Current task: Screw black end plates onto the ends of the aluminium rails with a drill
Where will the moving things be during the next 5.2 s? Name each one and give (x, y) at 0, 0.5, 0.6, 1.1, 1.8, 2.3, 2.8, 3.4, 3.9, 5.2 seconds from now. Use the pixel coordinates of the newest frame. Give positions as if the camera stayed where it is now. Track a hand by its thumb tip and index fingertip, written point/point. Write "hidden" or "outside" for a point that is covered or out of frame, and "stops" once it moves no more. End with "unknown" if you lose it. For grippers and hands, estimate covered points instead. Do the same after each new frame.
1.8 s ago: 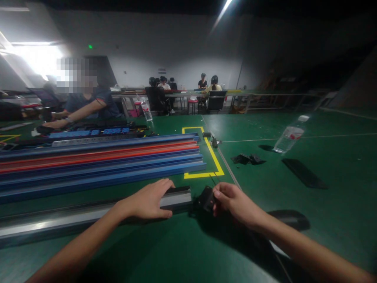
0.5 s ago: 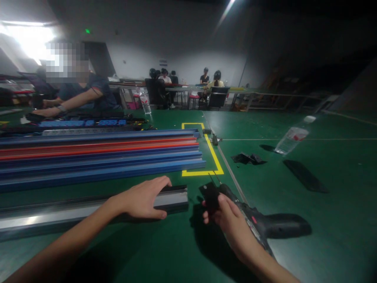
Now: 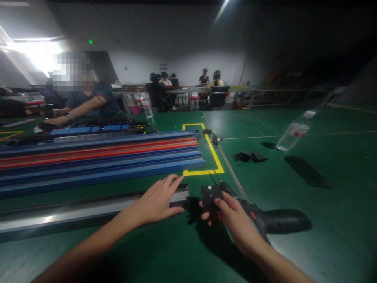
black end plate: (211, 197) (194, 184) (191, 180) (182, 186) (185, 200) (186, 200) (190, 200) (188, 200) (190, 197) (191, 200)
left hand: (184, 211)/(186, 181) (180, 210)/(182, 186) (178, 207)/(180, 185) (174, 202)/(176, 181) (179, 218)/(184, 192) (179, 213)/(185, 184) (179, 212)/(190, 200) (179, 212)/(190, 192) (189, 213)/(192, 187) (189, 213)/(190, 187)
right hand: (212, 196)/(207, 197) (197, 183)/(196, 185) (195, 181)/(192, 182) (189, 188)/(185, 188) (193, 196)/(185, 193) (194, 196)/(183, 192) (194, 196)/(185, 192) (193, 203)/(188, 194) (194, 202)/(191, 194) (209, 176)/(207, 176)

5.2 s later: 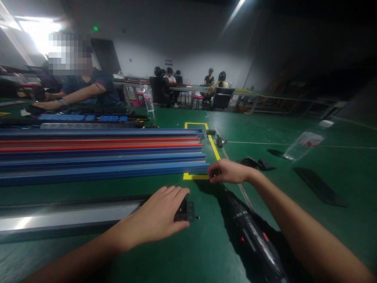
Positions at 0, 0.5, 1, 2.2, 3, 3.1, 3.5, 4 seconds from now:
right hand: (213, 183)/(210, 182) (219, 172)/(218, 173) (216, 174)/(218, 176) (216, 176)/(213, 176) (216, 173)/(215, 175) (215, 171)/(217, 174) (227, 162)/(229, 163) (301, 261)/(270, 228)

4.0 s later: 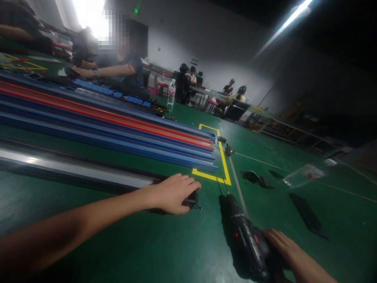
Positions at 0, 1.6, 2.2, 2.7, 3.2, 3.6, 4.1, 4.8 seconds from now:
black cordless drill: (250, 241) hidden (302, 225) (279, 244) (271, 236) (265, 230) stops
left hand: (188, 209)/(199, 192) (204, 202)/(203, 208) (204, 178)/(208, 182) (201, 183)/(207, 184) (197, 193)/(204, 199) (193, 192)/(194, 199) stops

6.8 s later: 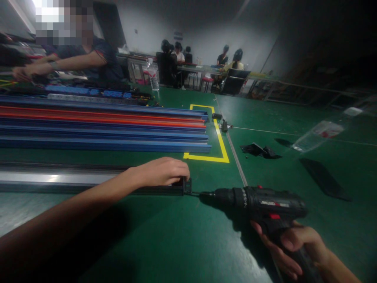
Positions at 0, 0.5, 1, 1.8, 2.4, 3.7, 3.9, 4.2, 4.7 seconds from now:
black cordless drill: (269, 205) (269, 205) (269, 206) (265, 204) (267, 204) (261, 192) (256, 188) (257, 189) (262, 192)
right hand: (287, 245)/(259, 231) (287, 246)/(259, 230) (286, 247)/(259, 232) (283, 242)/(254, 226) (281, 239)/(255, 233) (271, 208)/(255, 219) (270, 207)/(254, 214) (270, 215)/(248, 213) (270, 217)/(255, 219)

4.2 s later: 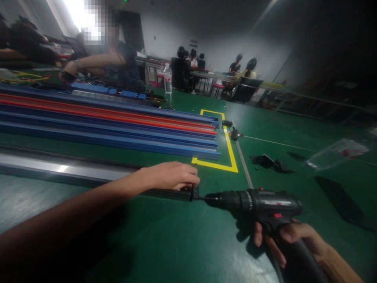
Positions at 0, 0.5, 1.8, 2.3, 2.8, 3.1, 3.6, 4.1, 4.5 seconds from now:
black cordless drill: (270, 206) (275, 210) stops
right hand: (284, 237)/(258, 230) (284, 239)/(266, 238) stops

